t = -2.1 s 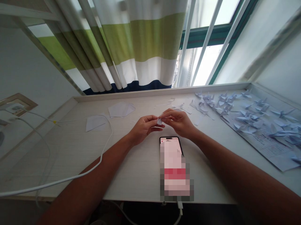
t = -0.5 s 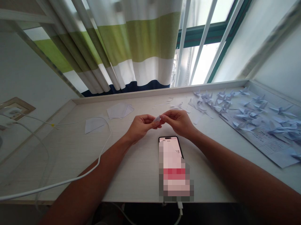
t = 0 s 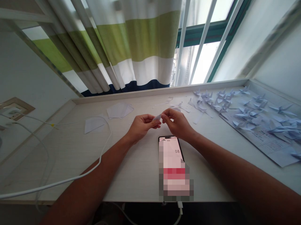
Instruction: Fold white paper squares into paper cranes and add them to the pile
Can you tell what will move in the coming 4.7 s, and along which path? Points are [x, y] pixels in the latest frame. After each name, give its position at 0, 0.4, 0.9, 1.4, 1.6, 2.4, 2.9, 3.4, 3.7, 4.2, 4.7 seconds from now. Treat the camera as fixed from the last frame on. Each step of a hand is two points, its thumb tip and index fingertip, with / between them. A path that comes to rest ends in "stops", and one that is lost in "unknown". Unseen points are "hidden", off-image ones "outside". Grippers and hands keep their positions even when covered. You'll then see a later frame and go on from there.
left hand: [161, 120]/[159, 120] [161, 118]/[160, 120] [160, 118]/[160, 120] [160, 118]/[160, 121] [160, 118]/[159, 121] [159, 115]/[158, 118] [159, 115]/[157, 119] [160, 117]/[157, 120] [158, 113]/[154, 118] [157, 114]/[154, 118] [155, 113]/[154, 115]
right hand: [161, 115]/[162, 119] [162, 111]/[161, 116] [159, 117]/[159, 118] [159, 118]/[159, 120] [158, 117]/[158, 120] [155, 120]/[155, 119] [157, 117]/[157, 117] [160, 116]/[156, 107] [161, 114]/[158, 115] [161, 115]/[158, 117] [158, 121]/[154, 122]

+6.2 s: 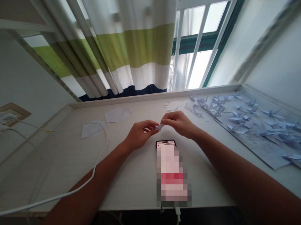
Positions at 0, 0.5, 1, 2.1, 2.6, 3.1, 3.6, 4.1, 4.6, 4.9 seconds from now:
white paper crane: [159, 127] [159, 124] [154, 123] [157, 121] [157, 126] [156, 130] [156, 130] [157, 126] [157, 122] [157, 120]
left hand: [160, 131]/[159, 126] [159, 128]/[159, 125] [155, 124]/[153, 120] [156, 125]/[155, 124] [156, 125]/[156, 120] [155, 126]/[155, 126] [154, 126]/[153, 124] [152, 123]/[154, 122] [153, 124]/[154, 123] [154, 123]/[155, 123]
right hand: [160, 121]/[161, 125] [155, 125]/[157, 129] [154, 125]/[153, 121] [155, 123]/[156, 124] [155, 129]/[155, 129] [157, 134]/[156, 134] [157, 132]/[157, 133] [155, 126]/[156, 128] [155, 125]/[154, 124] [154, 122]/[153, 122]

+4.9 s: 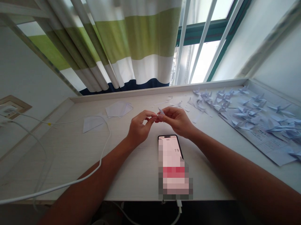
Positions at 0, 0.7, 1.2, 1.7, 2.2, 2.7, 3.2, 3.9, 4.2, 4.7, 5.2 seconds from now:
right hand: [158, 116]/[156, 116] [156, 116]/[157, 117] [157, 115]/[159, 118] [158, 114]/[159, 118] [157, 114]/[158, 117] [156, 115]/[159, 119] [162, 108]/[158, 109] [156, 116]/[155, 113] [157, 116]/[155, 112] [157, 117]/[154, 111] [164, 106]/[160, 110]

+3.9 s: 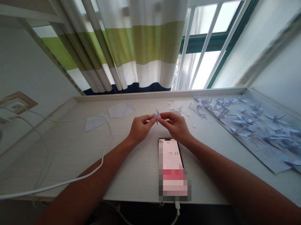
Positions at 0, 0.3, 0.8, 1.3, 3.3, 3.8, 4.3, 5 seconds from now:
white paper square: [95, 122] [95, 122] [95, 122] [95, 122] [95, 122] [95, 122] [89, 128] [108, 103]
left hand: [157, 117]/[159, 118] [157, 116]/[158, 117] [157, 116]/[157, 116] [160, 116]/[159, 117] [160, 89]/[162, 90] [93, 127]/[95, 124] [90, 132]/[91, 128] [104, 105]/[109, 106]
right hand: [158, 119]/[157, 116] [159, 119]/[157, 115] [159, 120]/[157, 115] [166, 110]/[162, 113] unknown

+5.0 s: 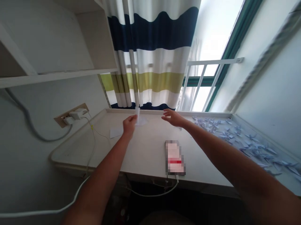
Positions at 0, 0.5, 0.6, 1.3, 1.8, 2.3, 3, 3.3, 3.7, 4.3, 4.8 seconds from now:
white paper square: [137, 116] [174, 127] [173, 126] [172, 126] [172, 128] [172, 126] [174, 135] [174, 132] [176, 133] [173, 128] [172, 125]
left hand: [136, 116]/[137, 118] [171, 126]/[167, 127] [170, 126]/[165, 127] [169, 126]/[166, 128] [168, 127]/[168, 128] [167, 125]/[166, 124] [171, 130]/[171, 130] [172, 128]/[171, 128] [175, 135]/[174, 136] [175, 129]/[174, 132] [168, 123]/[171, 125]
right hand: [163, 118]/[163, 113] [181, 124]/[179, 127] [179, 126]/[178, 128] [177, 127]/[178, 130] [177, 126]/[175, 124] [179, 125]/[177, 124] [177, 132]/[174, 132] [175, 130]/[174, 130] [175, 129]/[173, 130] [175, 129]/[174, 131] [177, 128]/[175, 129]

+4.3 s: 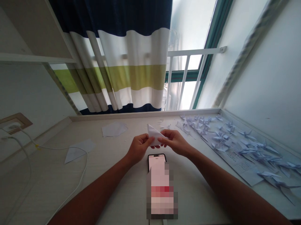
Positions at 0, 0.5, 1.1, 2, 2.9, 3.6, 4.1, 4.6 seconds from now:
white paper square: [155, 136] [153, 131] [152, 135] [154, 145] [163, 149] [162, 150] [163, 149] [163, 147]
left hand: [156, 138]/[157, 141] [147, 130]/[153, 131] [148, 131]/[147, 130] [149, 130]/[152, 128] [164, 151]/[164, 148] [163, 150]/[162, 151] [163, 147]/[162, 152] [161, 142]/[161, 150]
right hand: [157, 138]/[156, 140] [159, 135]/[158, 136] [158, 136]/[154, 134] [156, 142]/[156, 144] [158, 138]/[158, 141] [158, 136]/[158, 141] [160, 131]/[160, 136] [160, 129]/[164, 139]

